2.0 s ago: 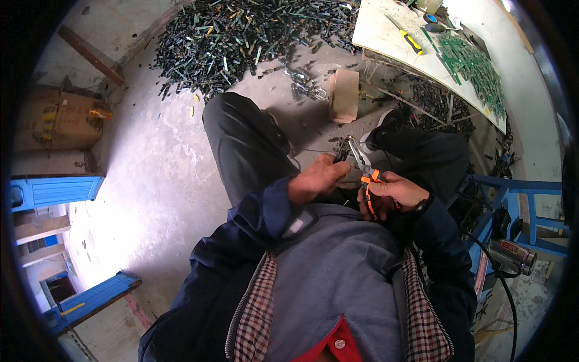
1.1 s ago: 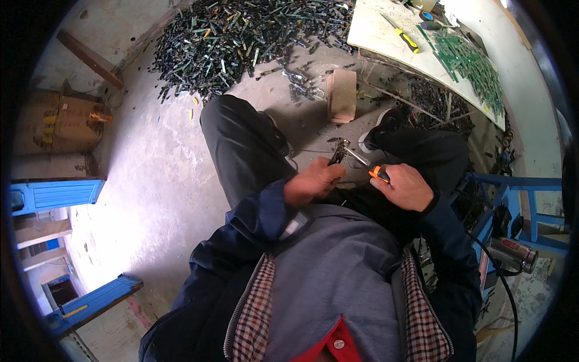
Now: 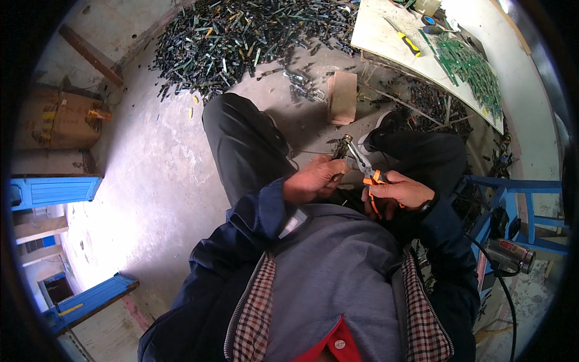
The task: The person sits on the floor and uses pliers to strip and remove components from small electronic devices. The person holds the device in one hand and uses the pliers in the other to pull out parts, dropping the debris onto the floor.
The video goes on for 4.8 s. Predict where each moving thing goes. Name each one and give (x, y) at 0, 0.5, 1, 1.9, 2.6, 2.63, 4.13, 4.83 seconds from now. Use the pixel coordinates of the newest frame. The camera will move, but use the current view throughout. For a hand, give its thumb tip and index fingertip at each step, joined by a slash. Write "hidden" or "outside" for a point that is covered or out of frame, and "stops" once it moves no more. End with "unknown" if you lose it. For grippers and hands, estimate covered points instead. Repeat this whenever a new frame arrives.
orange-handled needle-nose pliers: (369, 171) (362, 169) (363, 168) (373, 172) (368, 171) (368, 171) (365, 169) (367, 155)
small dark electronic device strip: (343, 149) (340, 147) (336, 150) (339, 148) (342, 149) (342, 149) (342, 145) (332, 140)
left hand: (346, 167)/(331, 176) (347, 167)/(334, 178) (343, 174)/(333, 180) (342, 165)/(327, 171) (347, 167)/(331, 174) (346, 167)/(331, 174) (340, 175)/(340, 172) (338, 159)/(325, 165)
right hand: (372, 187)/(368, 197) (363, 181)/(357, 201) (361, 184)/(370, 185) (371, 189)/(370, 195) (373, 188)/(366, 197) (372, 187)/(366, 198) (361, 184)/(361, 192) (366, 167)/(373, 167)

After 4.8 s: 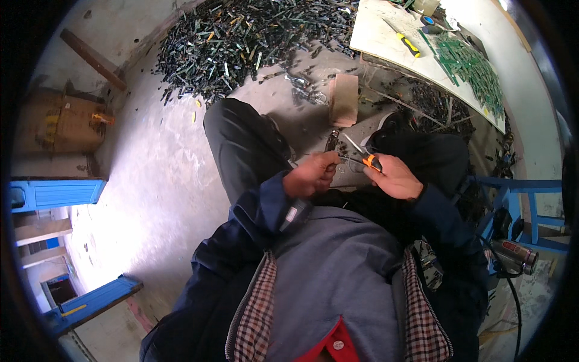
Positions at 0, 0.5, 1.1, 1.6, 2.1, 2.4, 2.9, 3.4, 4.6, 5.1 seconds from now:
orange-handled needle-nose pliers: (367, 157) (359, 169) (360, 173) (357, 174) (356, 176) (356, 174) (356, 173) (356, 175) (358, 174) (357, 179)
left hand: (339, 162)/(326, 168) (344, 164)/(328, 172) (344, 166)/(332, 174) (344, 166)/(333, 176) (343, 172)/(335, 182) (342, 168)/(337, 182) (341, 179)/(334, 179) (344, 169)/(337, 182) stops
right hand: (366, 169)/(374, 169) (361, 182)/(353, 193) (361, 186)/(352, 197) (359, 183)/(347, 198) (359, 183)/(344, 202) (361, 181)/(343, 202) (360, 179)/(345, 200) (360, 183)/(347, 201) (360, 184)/(352, 202) (359, 188)/(346, 206)

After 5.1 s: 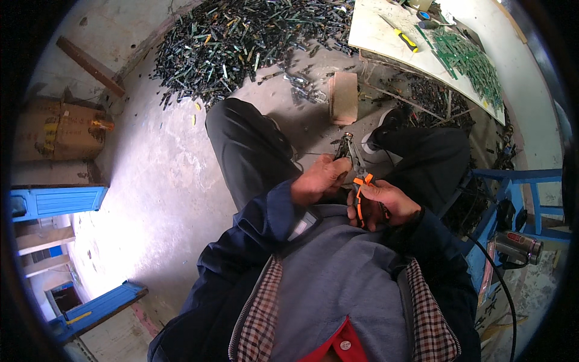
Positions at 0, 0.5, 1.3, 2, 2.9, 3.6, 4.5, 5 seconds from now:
orange-handled needle-nose pliers: (361, 175) (360, 172) (363, 167) (367, 159) (361, 165) stops
left hand: (348, 167)/(338, 181) (348, 169)/(337, 181) (343, 179)/(341, 174) (341, 163)/(327, 171) (345, 162)/(335, 171) (346, 161)/(337, 175) (347, 170)/(338, 179) (340, 178)/(337, 175)
right hand: (364, 184)/(351, 202) (363, 179)/(350, 200) (361, 178)/(360, 189) (367, 173)/(374, 168) (363, 176)/(358, 193) (363, 180)/(354, 199) (363, 175)/(350, 198) (363, 177)/(358, 195)

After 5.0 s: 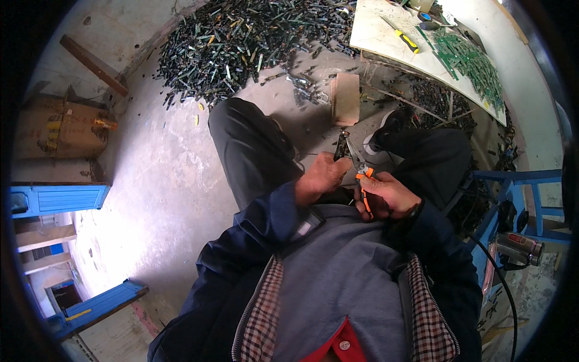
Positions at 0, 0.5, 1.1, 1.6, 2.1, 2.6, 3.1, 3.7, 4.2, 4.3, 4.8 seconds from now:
orange-handled needle-nose pliers: (363, 168) (367, 162) (369, 169) (362, 166) (359, 166) (363, 164) (371, 157) (381, 160) (381, 155) (380, 155) (383, 161)
left hand: (341, 178)/(338, 175) (338, 186)/(336, 178) (345, 165)/(333, 172) (347, 163)/(337, 172) (346, 175)/(339, 174) (341, 174)/(340, 170) (346, 174)/(336, 175) (349, 169)/(339, 180) (348, 167)/(338, 175) (348, 167)/(339, 176) (348, 177)/(341, 180)
right hand: (363, 177)/(358, 195) (373, 172)/(384, 170) (369, 182)/(366, 190) (366, 175)/(359, 195) (363, 172)/(354, 195) (362, 175)/(359, 190) (373, 170)/(385, 171) (387, 174)/(398, 168) (399, 163)/(401, 160) (398, 164)/(401, 159) (391, 175)/(401, 169)

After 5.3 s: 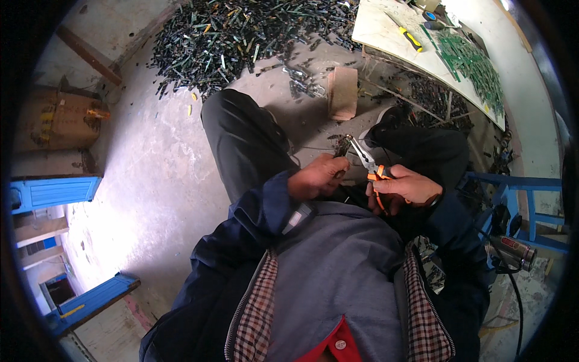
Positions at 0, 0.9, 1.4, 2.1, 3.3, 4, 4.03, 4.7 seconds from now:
orange-handled needle-nose pliers: (374, 168) (361, 171) (360, 171) (363, 171) (366, 169) (366, 169) (365, 169) (371, 166)
right hand: (376, 184)/(371, 193) (365, 182)/(352, 199) (362, 179)/(350, 197) (364, 180)/(352, 194) (364, 184)/(363, 195) (366, 182)/(358, 193) (366, 182)/(358, 193) (370, 183)/(374, 192)

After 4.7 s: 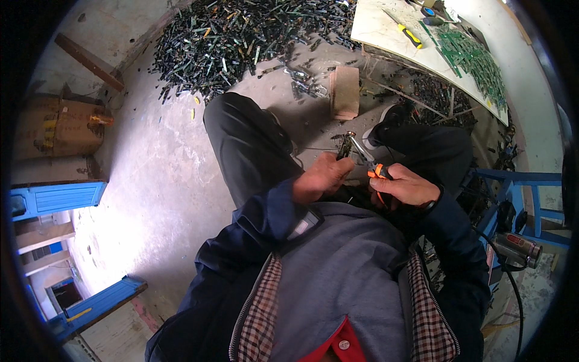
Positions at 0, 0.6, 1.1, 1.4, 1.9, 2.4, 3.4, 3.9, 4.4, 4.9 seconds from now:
orange-handled needle-nose pliers: (374, 166) (374, 169) (375, 171) (372, 169) (377, 166) (378, 165) (375, 159) (376, 158) (378, 150) (381, 148)
right hand: (373, 183)/(378, 192) (373, 186)/(375, 195) (374, 187)/(370, 195) (373, 185)/(370, 195) (374, 182)/(384, 193) (375, 179)/(388, 185) (382, 162)/(371, 182) (374, 169)/(381, 160) (386, 167)/(392, 137) (393, 163)/(397, 131)

